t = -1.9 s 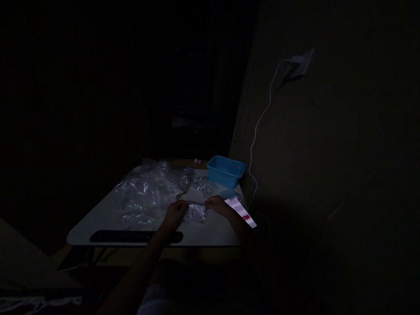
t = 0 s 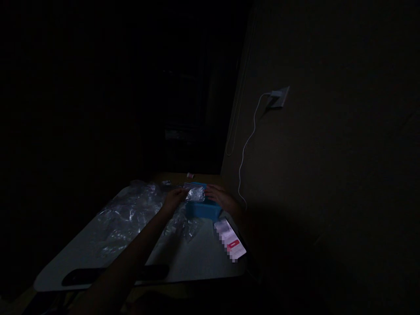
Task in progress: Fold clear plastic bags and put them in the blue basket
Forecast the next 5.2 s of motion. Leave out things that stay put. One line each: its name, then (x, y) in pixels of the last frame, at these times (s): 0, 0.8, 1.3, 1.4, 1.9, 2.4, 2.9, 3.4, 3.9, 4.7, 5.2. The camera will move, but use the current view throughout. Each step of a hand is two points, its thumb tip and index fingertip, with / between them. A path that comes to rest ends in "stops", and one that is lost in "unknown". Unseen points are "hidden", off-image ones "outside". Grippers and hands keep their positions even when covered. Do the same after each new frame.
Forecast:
folded clear plastic bag: (196, 193) (200, 194) (199, 197) (199, 198) (198, 201) (204, 194) hidden hidden hidden hidden hidden
blue plastic basket: (203, 203) (203, 200) (203, 200) (204, 200) (204, 199) (209, 193) (213, 190) stops
clear glove-shaped plastic bag: (184, 227) (184, 227) (184, 227) (184, 227) (184, 227) (184, 227) (189, 211) (187, 228) (192, 233) (191, 231) (189, 235)
left hand: (189, 190)/(188, 195) (187, 186)/(187, 184) (188, 192)/(191, 187) (188, 192)/(190, 187) (188, 192)/(192, 187) (193, 185)/(195, 185) (191, 216)/(193, 207) (187, 232)/(187, 221) (192, 244)/(190, 221) (191, 239)/(189, 221) (174, 221)/(179, 217)

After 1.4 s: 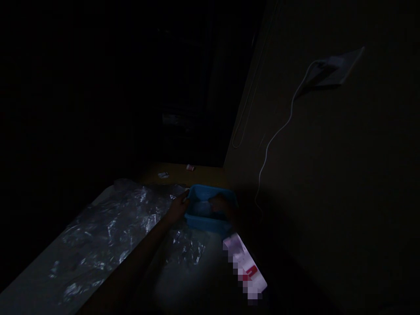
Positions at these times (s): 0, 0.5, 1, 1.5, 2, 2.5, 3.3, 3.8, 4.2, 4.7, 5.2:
blue plastic basket: (210, 208) (210, 208) (216, 199) (222, 196) (223, 199) stops
clear glove-shaped plastic bag: (186, 249) (186, 249) (186, 249) (193, 243) (192, 270) (199, 282) (199, 290) outside outside outside outside
left hand: (190, 200)/(192, 190) (189, 200)/(195, 191) (196, 189)/(199, 188) (194, 233)/(197, 218) (188, 253)/(189, 237) (195, 273)/(192, 240) (195, 270)/(192, 242) (171, 250)/(178, 240) outside/(167, 314) (170, 307)/(169, 301) outside

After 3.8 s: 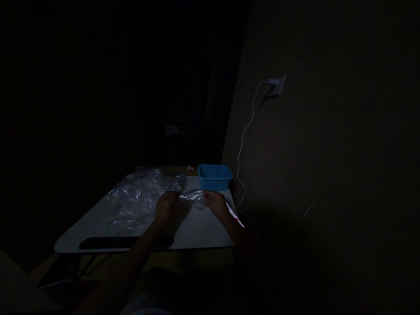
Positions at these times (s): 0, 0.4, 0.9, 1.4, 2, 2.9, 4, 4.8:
clear glove-shaped plastic bag: (193, 199) (192, 221) (191, 215) (195, 225) (190, 223) (191, 215) stops
left hand: (177, 199)/(181, 196) (170, 239)/(176, 237) (178, 218)/(177, 220) (182, 236)/(180, 244) (173, 227)/(179, 226) (191, 236)/(186, 220) (192, 234)/(183, 221) (192, 235)/(183, 221)
right hand: (205, 198)/(199, 193) (206, 231)/(203, 233) (213, 208)/(210, 211) (208, 209)/(205, 208) (209, 219)/(206, 217) (194, 238)/(189, 228) (195, 224)/(192, 217) (196, 211)/(196, 204)

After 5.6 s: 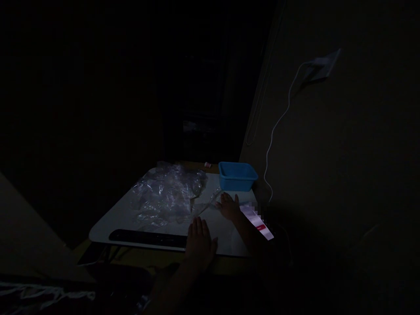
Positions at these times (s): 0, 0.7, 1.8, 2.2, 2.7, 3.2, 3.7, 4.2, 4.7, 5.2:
left hand: (215, 238)/(204, 221) (216, 242)/(206, 225) (216, 244)/(206, 226) (217, 242)/(207, 225) (224, 243)/(212, 226) (218, 233)/(216, 224) (218, 221)/(213, 210) (217, 206)/(209, 196) (215, 200)/(211, 192) (211, 228)/(209, 217)
right hand: (217, 202)/(220, 195) (215, 219)/(209, 211) (210, 200)/(210, 193) (224, 219)/(219, 205) (225, 225)/(224, 212) (221, 225)/(225, 209) (220, 224)/(225, 209) (221, 224)/(225, 210) (221, 224)/(226, 211) (225, 222)/(227, 209)

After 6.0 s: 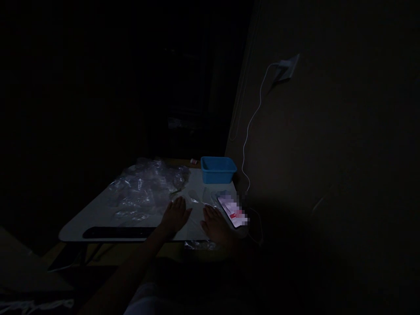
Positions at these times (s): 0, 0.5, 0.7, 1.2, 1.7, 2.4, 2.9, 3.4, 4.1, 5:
left hand: (190, 210)/(187, 202) (188, 206)/(188, 199) (189, 210)/(190, 201) (189, 217)/(187, 206) (183, 217)/(183, 208) (179, 218)/(180, 208) (179, 219)/(180, 210) (179, 218)/(181, 210) (179, 218)/(180, 211) (197, 243)/(205, 227)
right hand: (201, 222)/(202, 209) (201, 222)/(202, 209) (197, 223)/(199, 209) (197, 220)/(199, 207) (204, 217)/(206, 205) (212, 216)/(209, 207) (215, 217)/(210, 214) (214, 218)/(210, 212) (215, 223)/(207, 218) (224, 228)/(217, 224)

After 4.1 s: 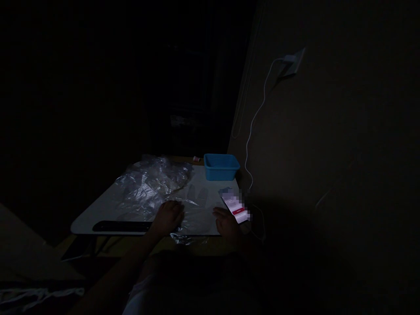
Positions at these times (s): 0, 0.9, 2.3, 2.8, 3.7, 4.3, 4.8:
left hand: (182, 214)/(183, 208) (200, 238)/(208, 223) (205, 232)/(209, 224) (190, 232)/(200, 223) (193, 232)/(203, 228) (198, 221)/(202, 206) (199, 221)/(201, 206)
right hand: (218, 220)/(210, 214) (226, 224)/(219, 220) (222, 227)/(216, 213) (224, 222)/(219, 221) (221, 215)/(220, 201) (217, 209)/(220, 190) (214, 218)/(210, 200)

